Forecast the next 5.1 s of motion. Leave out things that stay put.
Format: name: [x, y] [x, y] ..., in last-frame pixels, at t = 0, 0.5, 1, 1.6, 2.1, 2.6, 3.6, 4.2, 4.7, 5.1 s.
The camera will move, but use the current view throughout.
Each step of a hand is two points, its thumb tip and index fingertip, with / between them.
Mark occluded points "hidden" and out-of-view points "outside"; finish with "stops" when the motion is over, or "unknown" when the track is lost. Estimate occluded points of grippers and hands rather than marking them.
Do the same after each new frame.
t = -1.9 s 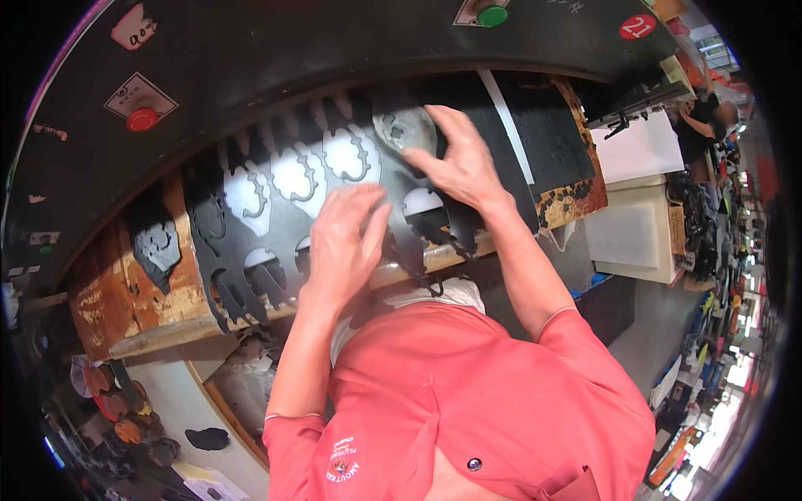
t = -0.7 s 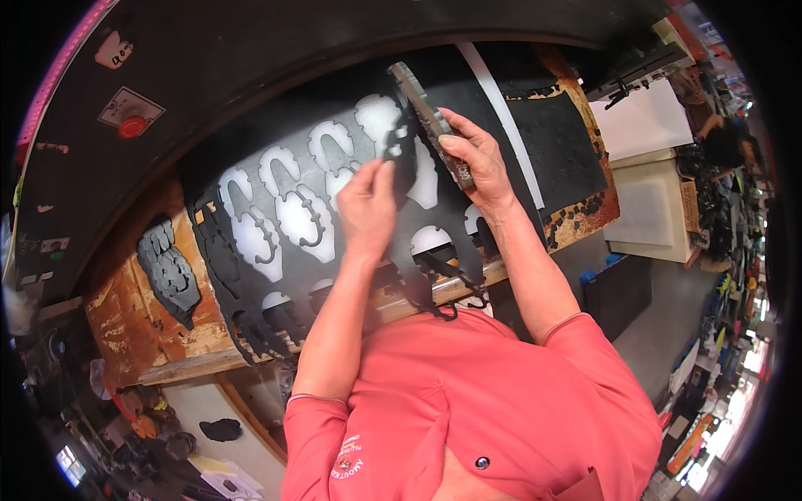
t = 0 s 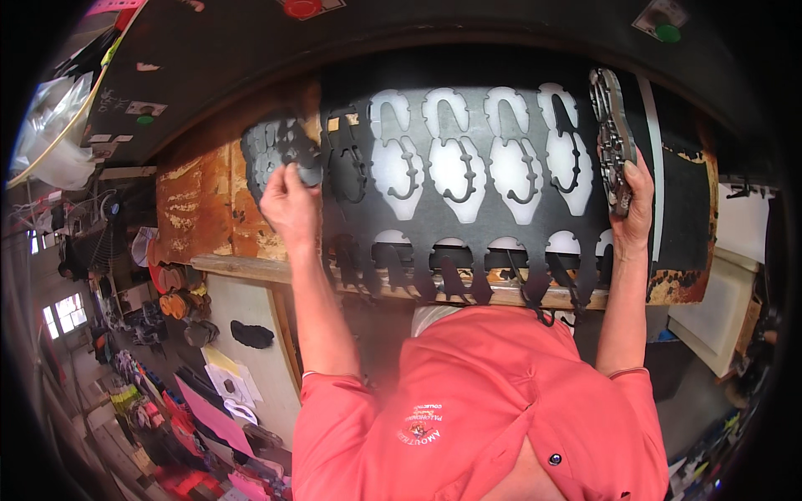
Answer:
metal sole-shaped cutting die: [612, 140] [612, 140] [614, 129] [613, 145] [640, 203] [638, 194] [633, 180] [632, 127] [646, 144] [645, 144]
large black sheet with cutouts: [476, 194] [476, 194] [476, 194] [476, 194] [500, 183] [505, 177] [487, 173] [495, 171] stops
black cut-out sole piece: [286, 148] [269, 165] [261, 166] stops
worn wooden sliding board: [432, 200] [432, 200] [432, 200] [484, 198] [491, 202] [508, 189] [489, 178] [471, 175] stops
left hand: [291, 165]/[302, 168] [259, 180]/[251, 181] [389, 169]/[384, 154] [480, 257]/[482, 255] [477, 242]/[473, 241] [473, 209]/[465, 212] [479, 241]/[467, 240] [568, 153]/[569, 127] [627, 187]/[624, 165] [558, 138]/[561, 140]
right hand: [629, 163]/[615, 132] [622, 165]/[616, 133] [595, 168]/[617, 133] [595, 177]/[623, 148] [676, 154]/[676, 161] [592, 205]/[594, 210] [614, 192]/[644, 173] [615, 160]/[630, 125] [646, 155]/[642, 127] [643, 155]/[639, 129]

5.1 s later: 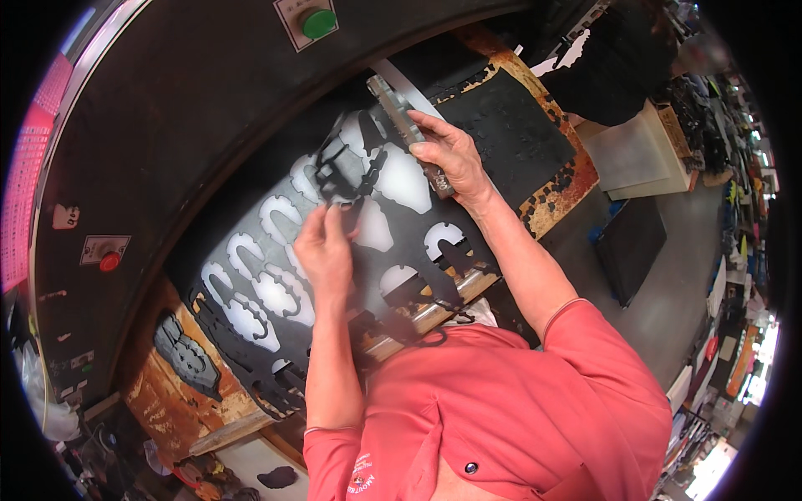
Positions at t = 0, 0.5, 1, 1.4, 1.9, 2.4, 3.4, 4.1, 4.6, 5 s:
metal sole-shaped cutting die: [409, 135] [397, 136] [395, 128] [415, 129] [404, 138] [412, 131] [477, 143] [421, 148] [436, 143] [393, 161]
large black sheet with cutouts: [336, 244] [336, 244] [336, 244] [336, 244] [336, 244] [336, 234] [347, 242] [350, 253] [348, 252] [337, 251]
black cut-out sole piece: [345, 163] [268, 259] [206, 302] [178, 341] [187, 348] [188, 358] stops
left hand: [336, 204]/[344, 199] [257, 297]/[265, 290] [196, 322]/[195, 315] [180, 357]/[181, 354] [190, 373]/[186, 374] [268, 284]/[253, 270] [335, 229]/[305, 216] [285, 210]/[285, 210] [326, 216]/[325, 220] [408, 270]/[405, 270]
right hand: [414, 146]/[406, 119] [397, 165]/[394, 123] [399, 165]/[396, 120] [421, 141]/[419, 107] [406, 154]/[403, 116] [415, 149]/[406, 120] [467, 168]/[480, 123] [423, 188]/[422, 142] [441, 182]/[439, 137] [410, 200]/[400, 156]

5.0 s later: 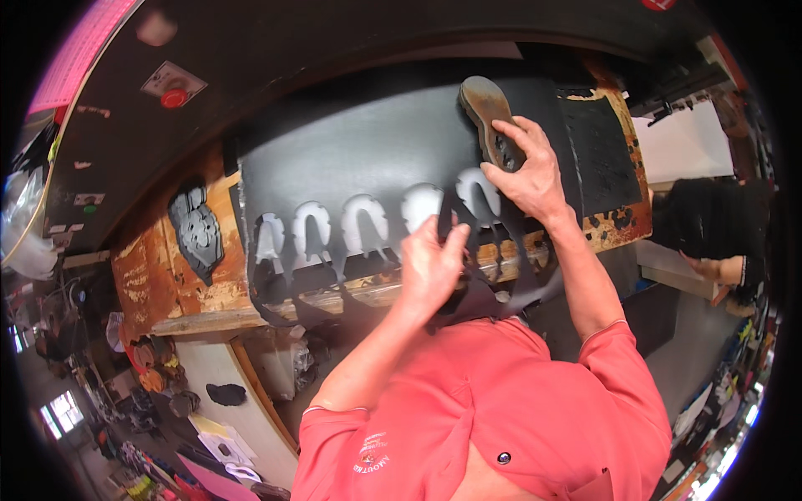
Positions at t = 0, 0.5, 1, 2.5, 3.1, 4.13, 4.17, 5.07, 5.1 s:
metal sole-shaped cutting die: [493, 123] [488, 130] [511, 138] [306, 166] [300, 172] hidden hidden [314, 196] [314, 196]
large black sheet with cutouts: [395, 188] [393, 188] [396, 187] [395, 182] [395, 182] [423, 227] [423, 227] [409, 210] [406, 209]
worn wooden sliding board: [376, 207] [376, 207] [376, 207] [376, 207] [376, 207] [374, 210] [374, 210] [352, 222] [350, 222]
left hand: [462, 228]/[458, 228] [264, 210]/[247, 207] [284, 238]/[272, 235] [294, 219]/[284, 201] [288, 228]/[282, 213] [322, 254]/[314, 258] [322, 253]/[314, 258] [332, 257]/[321, 265] [333, 259]/[322, 266]
right hand: [490, 166]/[498, 124] [489, 170]/[494, 130] [521, 181]/[520, 138] [324, 213]/[309, 164] [326, 230]/[309, 172] [522, 133]/[527, 141] [517, 150]/[521, 158] [468, 196]/[474, 202] [464, 193]/[471, 200]

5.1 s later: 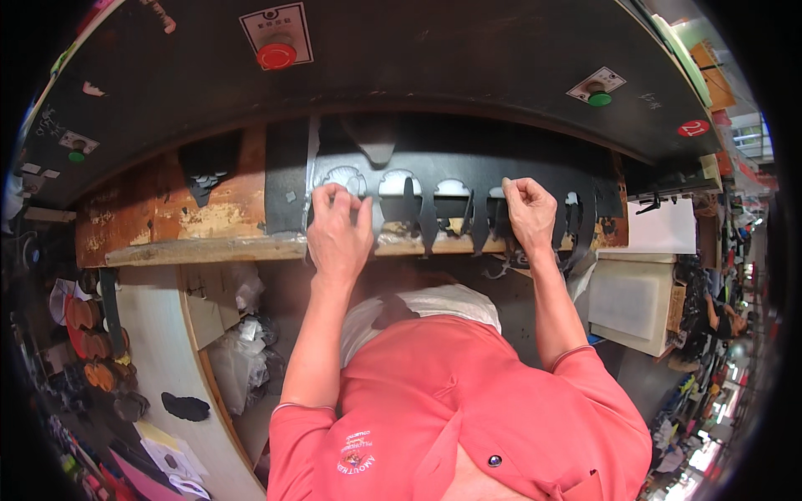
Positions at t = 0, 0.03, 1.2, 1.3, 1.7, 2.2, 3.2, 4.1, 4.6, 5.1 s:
metal sole-shaped cutting die: [372, 135] [372, 135] [402, 99] [400, 100] [402, 102] [399, 102] [414, 107] [419, 142] hidden hidden
large black sheet with cutouts: [445, 182] [443, 179] [450, 157] [450, 157] [450, 157] [450, 157] [450, 157] [448, 191] [444, 202] [444, 204]
black cut-out sole piece: hidden hidden hidden [391, 136] [267, 136] [219, 136] stops
worn wooden sliding board: [363, 194] [363, 192] [364, 157] [364, 157] [364, 157] [364, 157] [364, 157] [395, 205] [395, 213] [386, 211]
left hand: [366, 203]/[354, 207] [367, 205]/[355, 209] [403, 145]/[397, 132] [388, 144]/[386, 137] [247, 173]/[252, 170] [208, 162]/[209, 161] [353, 154]/[349, 133] [385, 210]/[374, 222] [389, 205]/[375, 219] [394, 209]/[377, 224]
right hand: [502, 179]/[503, 187] [501, 175]/[502, 183] [405, 111]/[404, 94] [404, 114]/[402, 95] [406, 118]/[406, 95] [405, 120]/[405, 95] [409, 150]/[418, 112] [581, 106]/[574, 112] [516, 190]/[518, 200] [519, 191]/[518, 200]

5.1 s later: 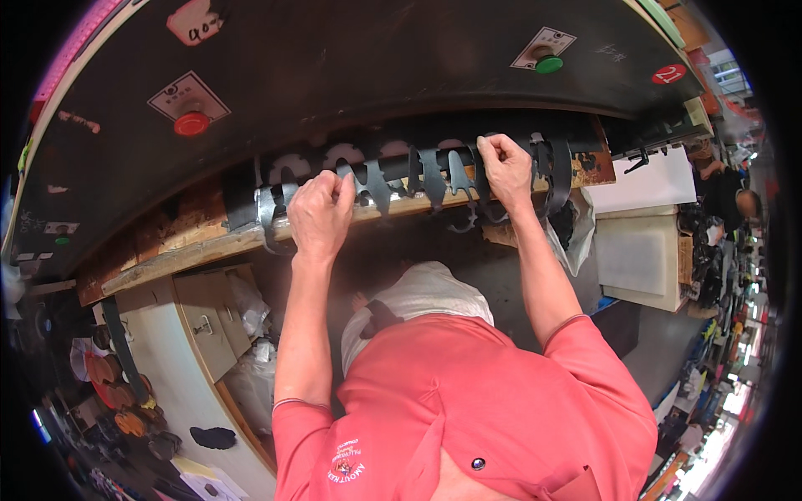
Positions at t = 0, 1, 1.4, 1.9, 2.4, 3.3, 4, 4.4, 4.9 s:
metal sole-shaped cutting die: hidden [364, 61] [379, 58] [390, 51] [393, 48] [419, 42] stops
large black sheet with cutouts: [407, 169] [409, 136] stops
black cut-out sole piece: hidden [353, 79] [353, 79] [361, 79] [319, 70] [331, 60] [339, 75] [452, 69] [356, 71]
left hand: [349, 179]/[334, 198] [337, 136]/[332, 116] [363, 108]/[334, 88] [341, 82]/[338, 95] [292, 74]/[304, 89] [314, 57]/[321, 69] [301, 75]/[313, 74] [300, 89]/[311, 94] [371, 107]/[373, 116]
right hand: [479, 139]/[481, 149] [371, 115]/[374, 74] [391, 91]/[388, 69] [405, 80]/[394, 67] [407, 82]/[397, 66] [338, 89]/[350, 100] [364, 87]/[368, 91] [471, 44]/[461, 53] [376, 72]/[382, 76]

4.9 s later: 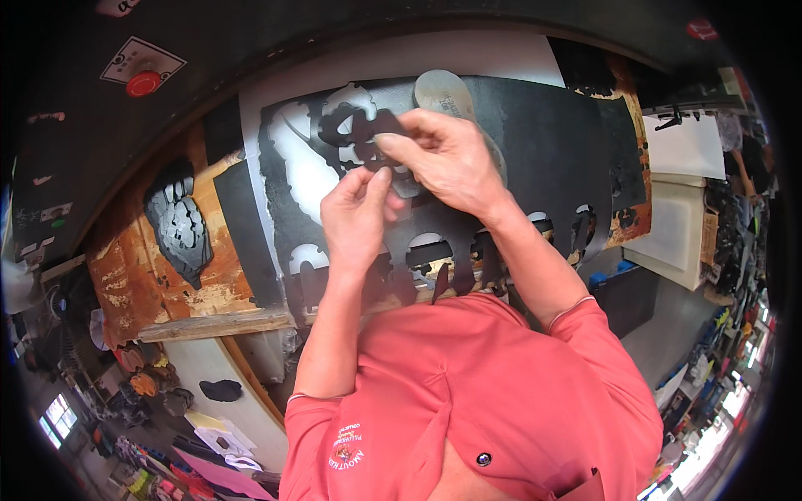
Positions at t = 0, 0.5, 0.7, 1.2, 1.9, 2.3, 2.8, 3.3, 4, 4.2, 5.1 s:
metal sole-shaped cutting die: [457, 115] [439, 128] [440, 127] [444, 120] [449, 118] [447, 133] [422, 140] [424, 156] [424, 156] [424, 156] [358, 152]
large black sheet with cutouts: [432, 188] [432, 188] [432, 188] [432, 188] [432, 188] [432, 188] [432, 188] [459, 179] [463, 184] [447, 177] [407, 185]
black cut-out sole piece: [363, 135] [273, 187] [277, 187] [183, 225] [187, 207] [181, 225] stops
left hand: [387, 175]/[391, 181] [298, 222]/[306, 230] [289, 239]/[301, 238] [142, 264]/[142, 239] [188, 238]/[191, 234] [187, 239]/[175, 233] [356, 163]/[343, 135] [396, 214]/[373, 185] [394, 199]/[385, 205] [347, 201]/[344, 202] [304, 188]/[279, 164]
right hand: [390, 143]/[399, 136] [423, 156]/[426, 128] [410, 158]/[414, 132] [434, 157]/[438, 117] [437, 156]/[441, 114] [444, 185]/[459, 127] [417, 193]/[429, 141] [584, 160]/[607, 159] [596, 142]/[597, 138] [568, 123]/[567, 118] [387, 209]/[377, 153]

